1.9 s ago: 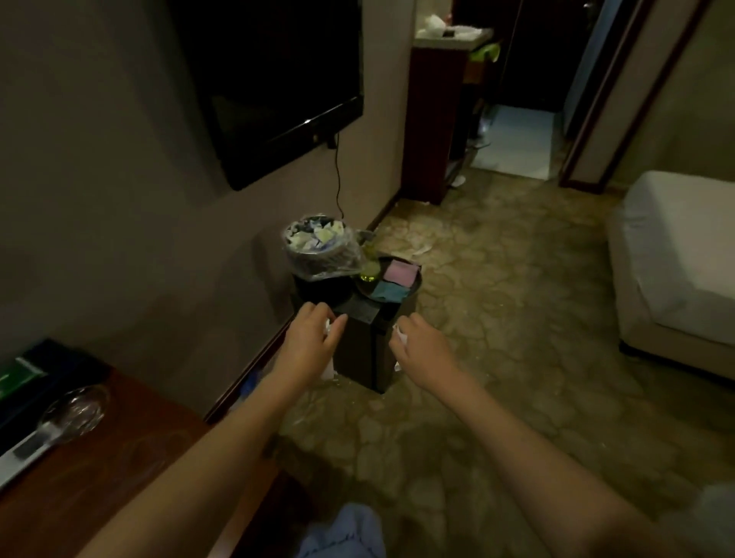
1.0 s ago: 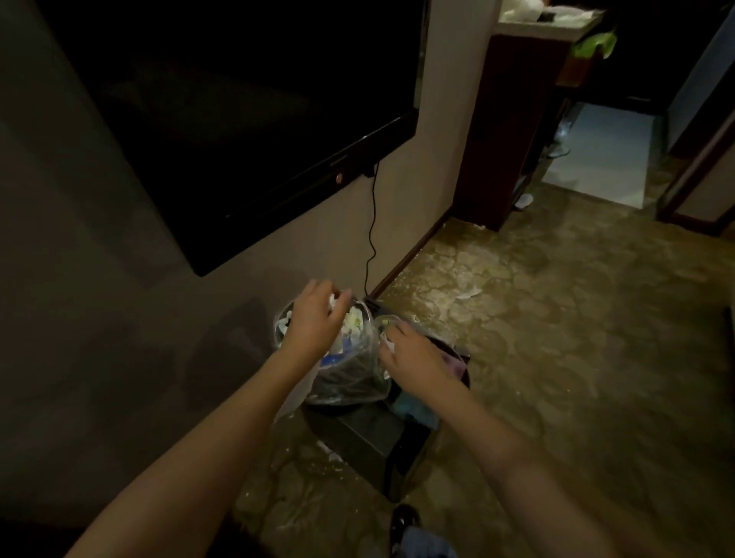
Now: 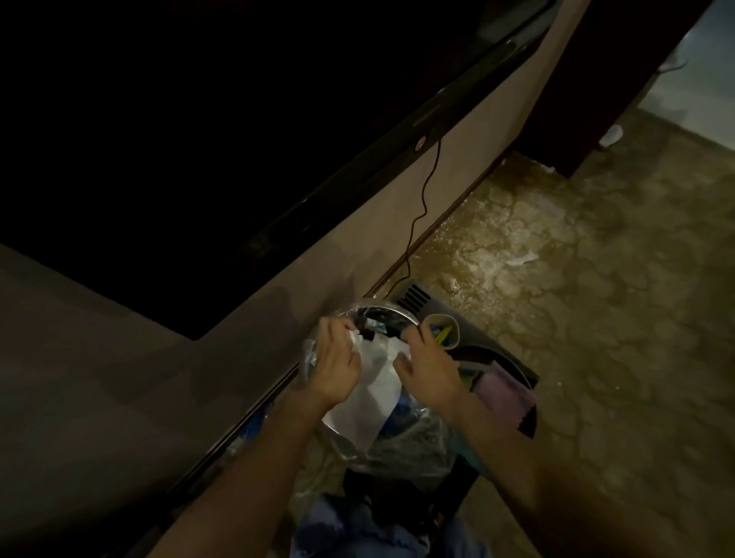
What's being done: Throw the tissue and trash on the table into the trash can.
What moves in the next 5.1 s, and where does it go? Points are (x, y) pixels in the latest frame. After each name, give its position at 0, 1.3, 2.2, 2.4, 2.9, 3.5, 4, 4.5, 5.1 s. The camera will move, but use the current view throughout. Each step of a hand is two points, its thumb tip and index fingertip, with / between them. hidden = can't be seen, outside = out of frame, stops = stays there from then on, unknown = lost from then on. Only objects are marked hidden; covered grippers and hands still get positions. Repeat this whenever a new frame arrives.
large white tissue sheet: (365, 397) (363, 445) hidden hidden hidden hidden hidden hidden hidden
left hand: (351, 347)/(353, 330) (348, 532)/(294, 481) unknown
right hand: (396, 348)/(400, 336) (405, 480)/(403, 444) unknown

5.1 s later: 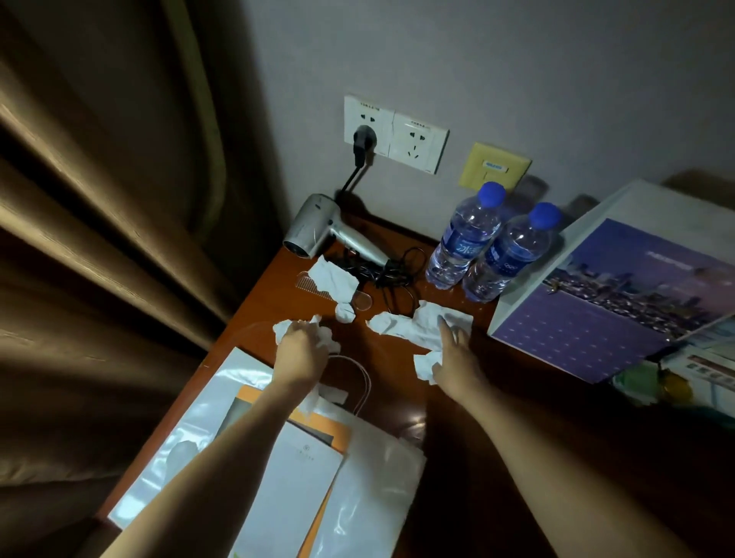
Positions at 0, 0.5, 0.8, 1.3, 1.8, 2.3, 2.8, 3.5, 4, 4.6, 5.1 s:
long white tissue: (423, 326) (418, 350) (414, 346) (392, 375) (346, 345) (308, 334) (346, 341) (394, 378) (567, 524) outside hidden
crumpled white tissue: (308, 335) (330, 332) (332, 332) (320, 339) (312, 335) (259, 333) (251, 343) (267, 344) (362, 380) outside hidden
small crumpled white tissue: (333, 278) (333, 278) (333, 278) (338, 292) (313, 309) hidden hidden hidden hidden hidden hidden
small round white scrap: (345, 313) (345, 313) (345, 313) (345, 313) (342, 338) hidden hidden hidden hidden hidden hidden
left hand: (315, 339)/(316, 334) (327, 311)/(329, 308) (325, 315)/(325, 301) (337, 296)/(327, 273) (299, 281)/(294, 273) (274, 315)/(258, 326) (265, 347)/(251, 335) (261, 365)/(265, 330) (366, 391)/(352, 393) outside unknown
right hand: (438, 361)/(440, 309) (424, 347)/(437, 347) (422, 352)/(419, 329) (380, 353)/(384, 328) (335, 341)/(349, 324) (300, 347)/(308, 317) (340, 351)/(341, 331) (387, 377)/(390, 366) (432, 391)/(439, 395) outside unknown

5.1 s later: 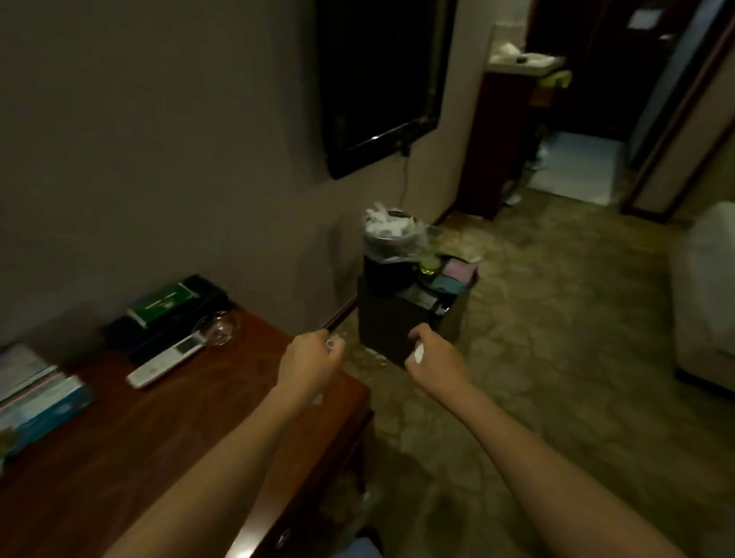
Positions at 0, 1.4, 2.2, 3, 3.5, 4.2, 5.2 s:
long white tissue: (419, 352) (437, 198) (398, 227) (403, 195) hidden hidden hidden
crumpled white tissue: (330, 345) (397, 201) (384, 224) (386, 201) hidden hidden hidden
left hand: (337, 333)/(332, 355) (399, 198)/(395, 202) (383, 223)/(377, 227) (387, 200)/(374, 202) (356, 233)/(336, 236) (320, 546)/outside outside
right hand: (407, 352)/(408, 332) (429, 197)/(431, 193) (396, 227)/(397, 223) (400, 197)/(399, 192) (372, 219)/(358, 213) (313, 454)/(273, 458) outside

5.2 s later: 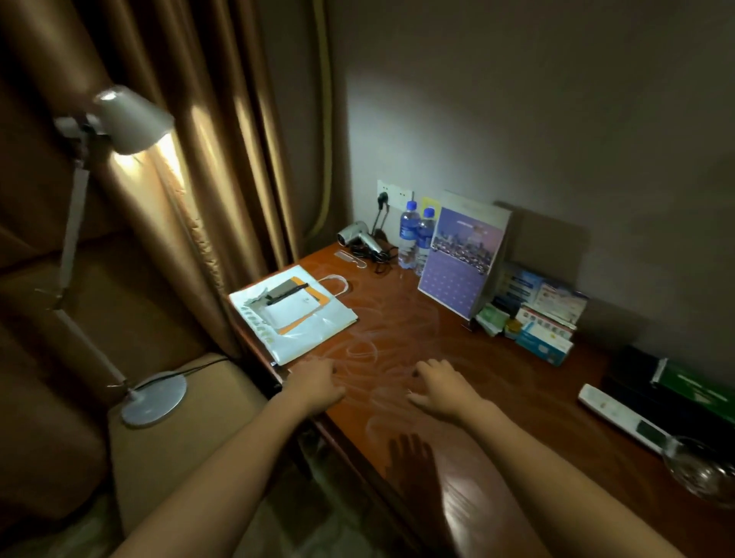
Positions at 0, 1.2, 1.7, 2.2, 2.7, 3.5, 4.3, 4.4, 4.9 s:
small white tissue wad: (254, 293) (254, 293) (254, 293) (254, 293) (253, 290) (404, 305) hidden hidden hidden
left hand: (343, 385)/(337, 365) (318, 393)/(313, 377) (230, 327)/(226, 325) (222, 290)/(221, 290) (223, 305)/(222, 304) (363, 291)/(366, 290) outside outside unknown
right hand: (404, 390)/(413, 369) (382, 393)/(392, 370) (288, 328)/(296, 315) (251, 293)/(257, 283) (246, 297)/(252, 294) (400, 301)/(401, 302) unknown

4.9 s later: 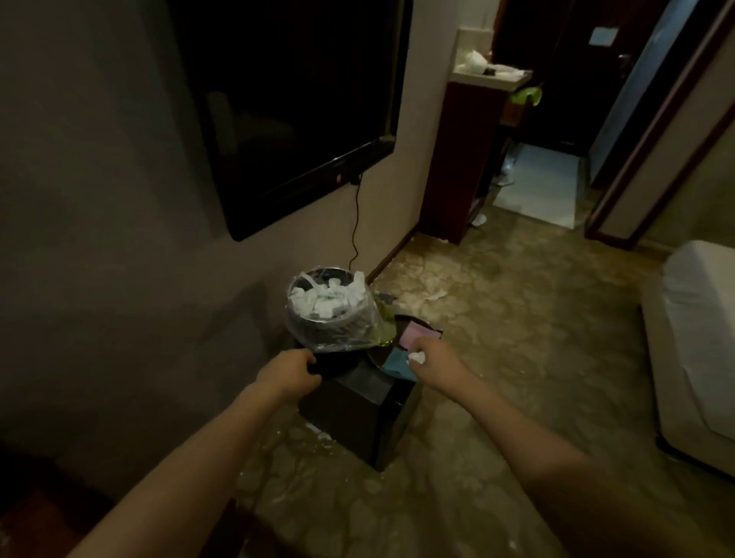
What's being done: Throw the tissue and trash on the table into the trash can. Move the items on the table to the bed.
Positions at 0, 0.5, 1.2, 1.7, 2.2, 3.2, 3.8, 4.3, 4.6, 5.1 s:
small white tissue wad: (417, 358) (344, 290) (324, 305) hidden hidden hidden hidden hidden hidden hidden
left hand: (318, 373)/(315, 360) (285, 319)/(279, 318) (287, 296)/(282, 303) (145, 398)/(122, 403) outside outside outside outside outside outside
right hand: (410, 358)/(410, 357) (347, 290)/(340, 284) (323, 300)/(323, 303) (195, 333)/(198, 329) outside outside outside outside/(210, 552) outside unknown

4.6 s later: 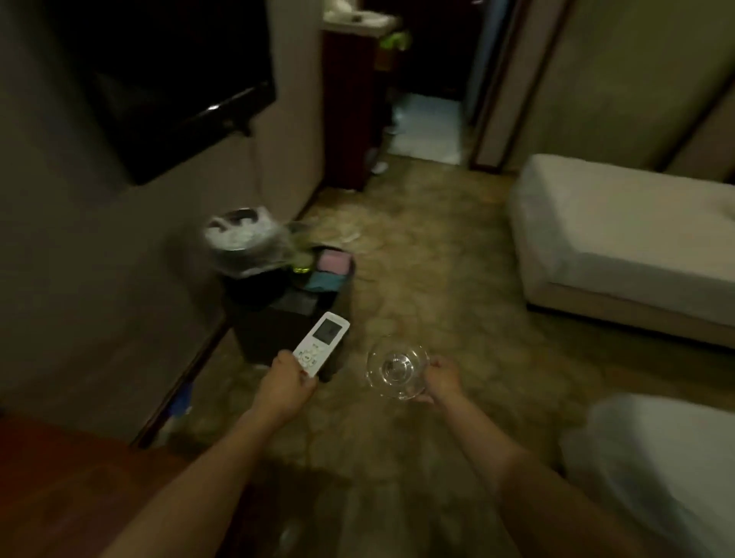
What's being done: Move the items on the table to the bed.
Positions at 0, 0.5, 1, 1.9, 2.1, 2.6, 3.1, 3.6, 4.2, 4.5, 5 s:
white remote control: (316, 347) (729, 421) outside outside outside outside outside hidden hidden hidden hidden
clear glass cup: (397, 368) outside outside outside outside outside hidden hidden hidden hidden hidden
left hand: (312, 375)/(296, 359) (701, 446)/(677, 414) outside outside outside outside outside outside outside outside outside
right hand: (421, 373)/(415, 365) outside outside outside outside outside outside outside (354, 540)/(339, 515) (169, 535)/(153, 510) outside/(49, 547)

